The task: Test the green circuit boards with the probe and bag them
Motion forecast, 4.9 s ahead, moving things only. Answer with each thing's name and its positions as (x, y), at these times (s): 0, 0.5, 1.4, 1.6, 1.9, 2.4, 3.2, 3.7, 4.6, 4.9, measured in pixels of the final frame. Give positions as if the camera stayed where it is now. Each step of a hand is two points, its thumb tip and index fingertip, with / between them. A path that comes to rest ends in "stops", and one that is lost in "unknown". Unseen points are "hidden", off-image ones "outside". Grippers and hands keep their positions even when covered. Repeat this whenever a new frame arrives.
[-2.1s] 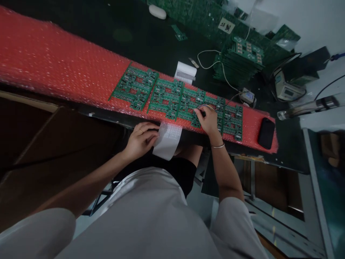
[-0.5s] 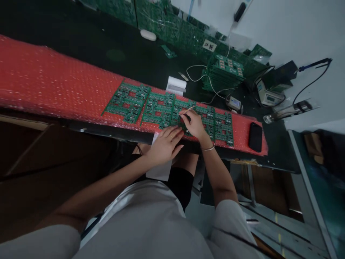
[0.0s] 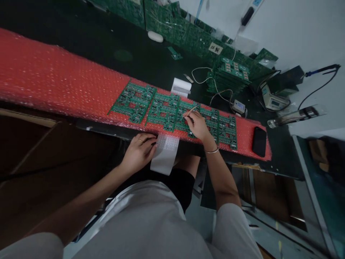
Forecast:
test probe with white cable: (189, 112) (188, 111) (194, 111) (194, 110) (194, 110) (195, 110) (174, 89) stops
left hand: (155, 145)/(159, 142) (158, 148)/(160, 148) (173, 115)/(175, 117) (181, 110)/(182, 112) (182, 109)/(182, 110) (182, 110)/(185, 109) (172, 128)/(173, 114) (159, 134)/(162, 129) (159, 149)/(162, 151) (164, 107)/(166, 110)
right hand: (185, 117)/(182, 118) (184, 117)/(183, 117) (190, 114)/(189, 114) (190, 113)/(189, 113) (190, 113)/(189, 114) (191, 113)/(190, 112) (170, 88)/(175, 96) (168, 90)/(173, 97) stops

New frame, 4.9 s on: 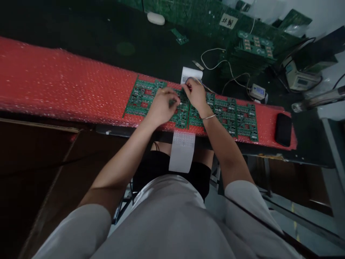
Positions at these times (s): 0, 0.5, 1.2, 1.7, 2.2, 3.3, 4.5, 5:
test probe with white cable: (187, 82) (189, 80) (190, 89) (185, 106) (184, 105) (188, 103) (174, 96) (173, 97)
left hand: (178, 102)/(180, 105) (183, 95)/(182, 94) (179, 102)/(186, 98) (164, 116)/(171, 109) (180, 146)/(180, 143) (175, 121)/(176, 122) (181, 131)/(183, 126) (182, 147)/(182, 144)
right hand: (180, 83)/(184, 88) (184, 81)/(186, 85) (186, 91)/(189, 96) (177, 109)/(182, 113) (177, 108)/(181, 113) (182, 106)/(185, 111) (170, 102)/(168, 104) (169, 104)/(168, 105)

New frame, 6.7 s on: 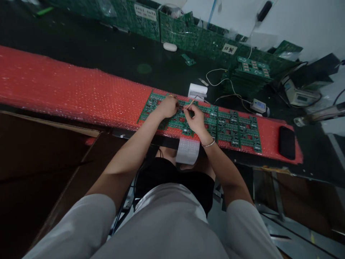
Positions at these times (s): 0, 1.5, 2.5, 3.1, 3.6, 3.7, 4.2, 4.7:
test probe with white cable: (189, 105) (169, 88) stops
left hand: (176, 107)/(178, 108) (172, 134)/(172, 124) (174, 143)/(176, 136) (189, 154)/(191, 152) (189, 153)/(191, 153) (189, 153)/(190, 153) (165, 111)/(166, 113) (164, 103)/(164, 104)
right hand: (185, 109)/(184, 110) (162, 89)/(168, 94) (163, 91)/(168, 94) (166, 91)/(169, 94) (162, 89)/(170, 96) (163, 90)/(170, 96) (165, 87)/(169, 92) (165, 88)/(169, 93)

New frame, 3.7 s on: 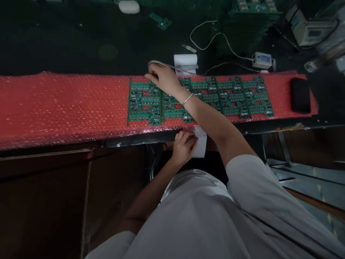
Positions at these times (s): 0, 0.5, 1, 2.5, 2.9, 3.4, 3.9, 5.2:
test probe with white cable: (149, 68) (150, 65) (150, 68) (148, 100) (150, 100) (147, 101) (148, 97) (152, 92)
left hand: (196, 140)/(198, 139) (154, 101)/(155, 103) (149, 90)/(150, 93) (135, 131)/(138, 122) (142, 133)/(145, 125) (147, 135)/(151, 128) (200, 141)/(201, 138) (148, 119)/(150, 120)
right hand: (142, 74)/(153, 79) (142, 69)/(151, 75) (144, 70)/(151, 76) (141, 104)/(151, 109) (142, 104)/(153, 109) (142, 107)/(153, 110) (144, 103)/(151, 105) (146, 96)/(152, 101)

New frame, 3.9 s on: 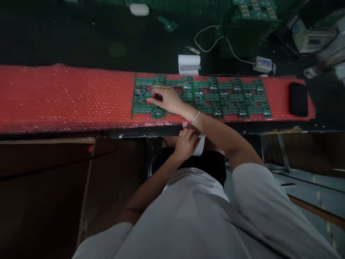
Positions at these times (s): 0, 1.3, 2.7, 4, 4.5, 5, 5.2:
test probe with white cable: (151, 93) (157, 88) (143, 90) (140, 87) (159, 73) (163, 77) (163, 78)
left hand: (199, 138)/(200, 135) (150, 113)/(152, 115) (159, 122)/(159, 115) (201, 134)/(202, 133) (158, 109)/(160, 111) (138, 89)/(138, 90) (139, 90)/(139, 91)
right hand: (148, 98)/(154, 100) (149, 91)/(155, 97) (137, 96)/(137, 99) (138, 95)/(140, 96) (150, 80)/(151, 83) (156, 83)/(156, 84) (156, 83)/(156, 85)

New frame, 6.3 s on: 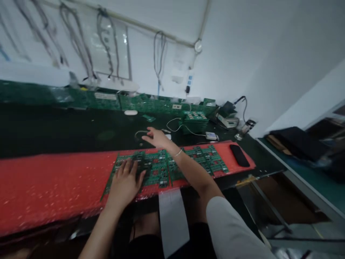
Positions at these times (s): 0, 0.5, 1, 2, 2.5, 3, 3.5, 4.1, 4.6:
black phone: (239, 155) (242, 149) (264, 159) hidden hidden (252, 155) stops
green circuit board panel: (215, 160) (215, 160) (215, 160) (218, 155) (228, 154) stops
green circuit board panel: (199, 163) (199, 163) (199, 163) (199, 163) (199, 163) (199, 163) (199, 163) (202, 160) (218, 156)
long red bubble wrap: (108, 180) (108, 180) (108, 180) (174, 163) (172, 163) (160, 164) (160, 164) (155, 165) (155, 165)
left hand: (143, 171)/(137, 161) (219, 171)/(217, 167) (238, 159)/(236, 156) (225, 165)/(215, 151) (235, 162)/(226, 150) unknown
right hand: (143, 138)/(145, 130) (234, 152)/(245, 150) (257, 150)/(258, 151) (252, 149)/(249, 150) (247, 151)/(240, 147) (230, 162)/(224, 156) (231, 160)/(227, 157) (232, 160)/(230, 152) (232, 162)/(229, 150)

